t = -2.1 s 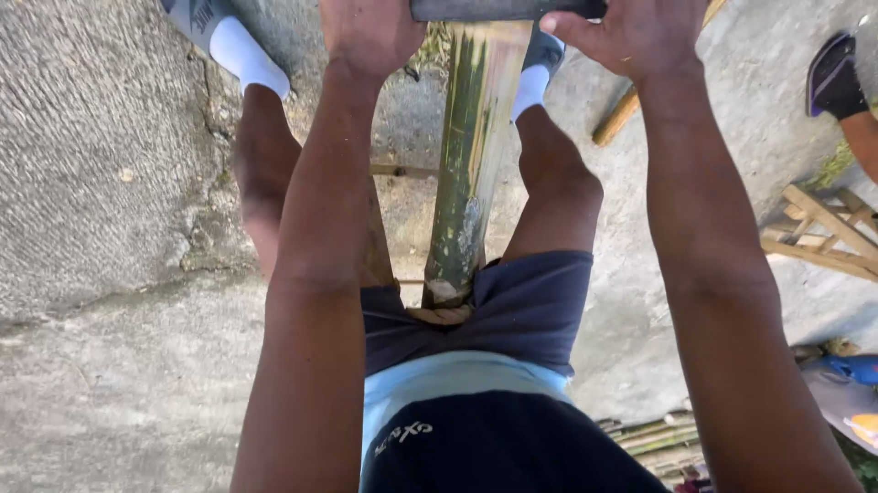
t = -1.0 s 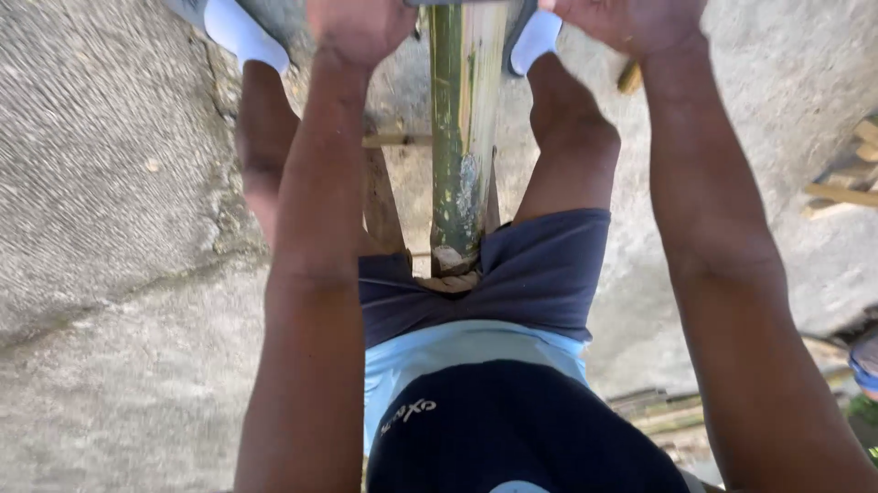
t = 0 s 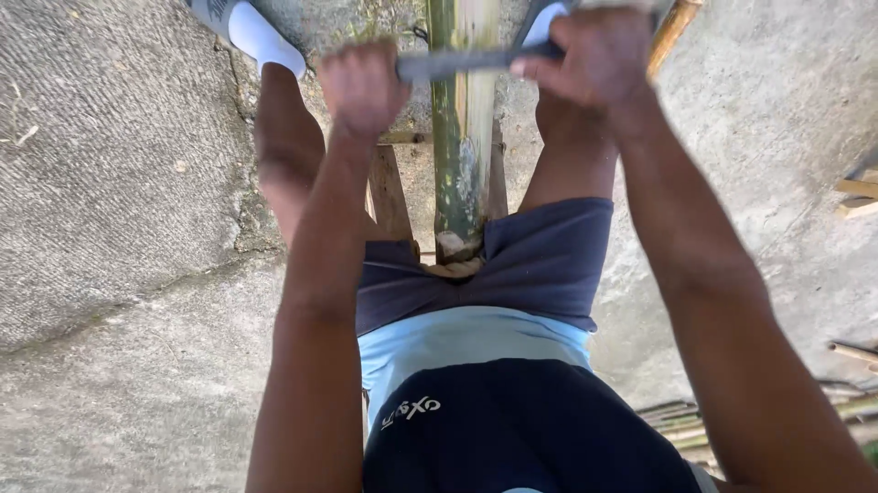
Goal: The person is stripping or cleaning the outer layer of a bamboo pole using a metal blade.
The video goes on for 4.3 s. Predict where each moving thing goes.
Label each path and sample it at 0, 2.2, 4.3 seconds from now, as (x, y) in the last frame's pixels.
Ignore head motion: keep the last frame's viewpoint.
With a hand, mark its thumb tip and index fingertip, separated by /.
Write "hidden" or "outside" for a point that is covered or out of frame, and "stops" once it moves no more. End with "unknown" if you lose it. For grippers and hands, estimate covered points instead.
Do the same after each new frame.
long dark metal blade: (497, 59) (477, 19) hidden
left hand: (389, 56)/(384, 64) (367, 12)/(356, 16) outside/(364, 2)

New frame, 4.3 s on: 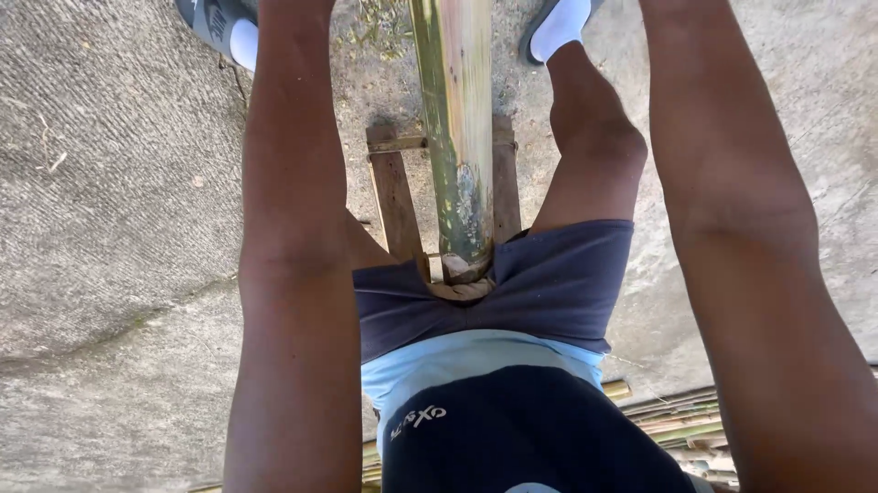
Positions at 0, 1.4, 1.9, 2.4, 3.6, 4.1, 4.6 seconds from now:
long dark metal blade: hidden hidden (518, 81) hidden hidden hidden (503, 52)

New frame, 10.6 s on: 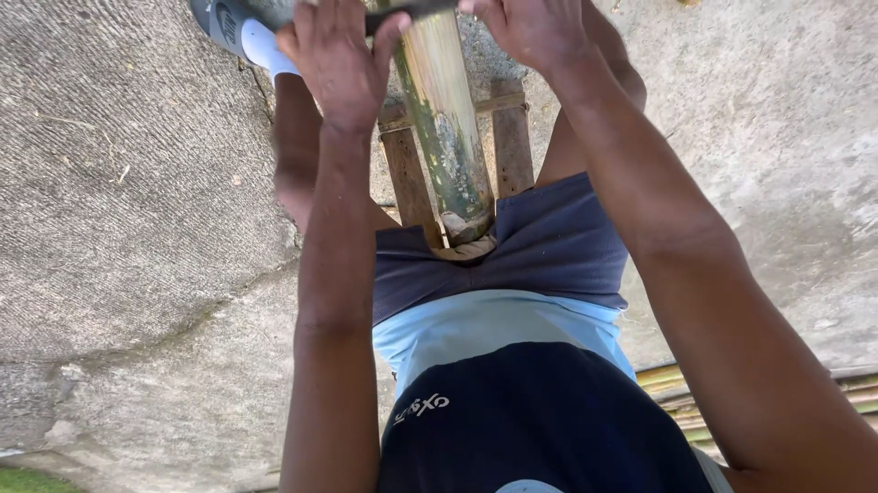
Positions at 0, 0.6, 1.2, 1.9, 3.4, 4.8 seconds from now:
long dark metal blade: (439, 4) (494, 153) (488, 106) (478, 26) (465, 39) (493, 50)
left hand: (407, 24)/(361, 7) (452, 170)/(421, 168) unknown
right hand: (476, 19)/(494, 19) (495, 157)/(522, 149) unknown

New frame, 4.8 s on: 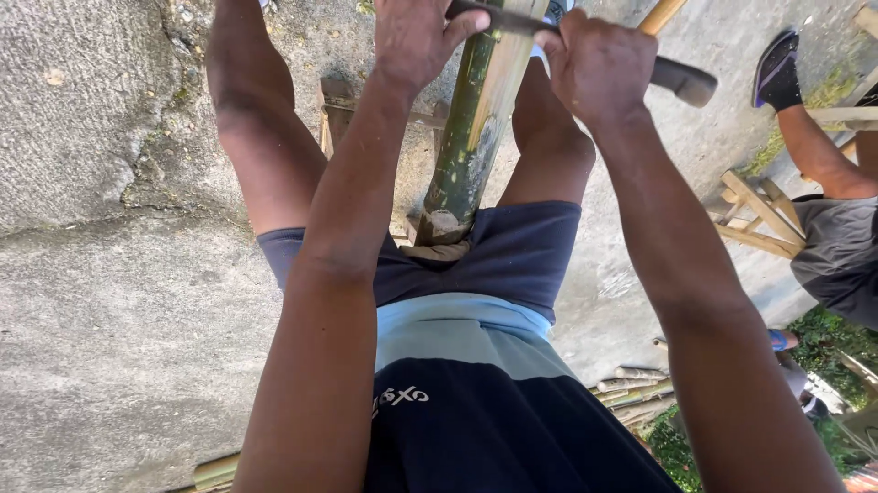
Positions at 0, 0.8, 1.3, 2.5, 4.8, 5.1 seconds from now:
long dark metal blade: (538, 27) (550, 17) (539, 16) (523, 41) hidden hidden
right hand: (542, 36)/(572, 48) (560, 46)/(585, 62) (551, 28)/(569, 30) (544, 55)/(562, 57) unknown

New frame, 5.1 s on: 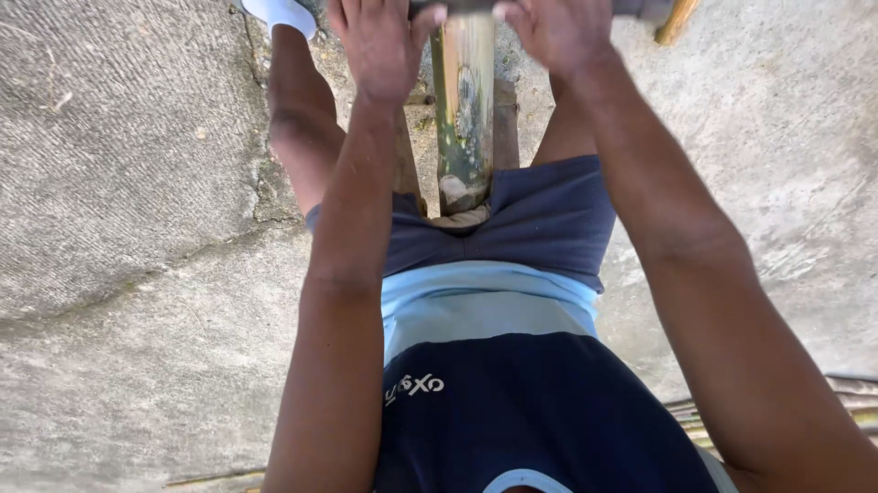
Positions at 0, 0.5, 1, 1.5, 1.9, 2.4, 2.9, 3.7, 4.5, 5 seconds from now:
long dark metal blade: hidden (487, 120) (489, 69) outside outside outside outside outside outside outside

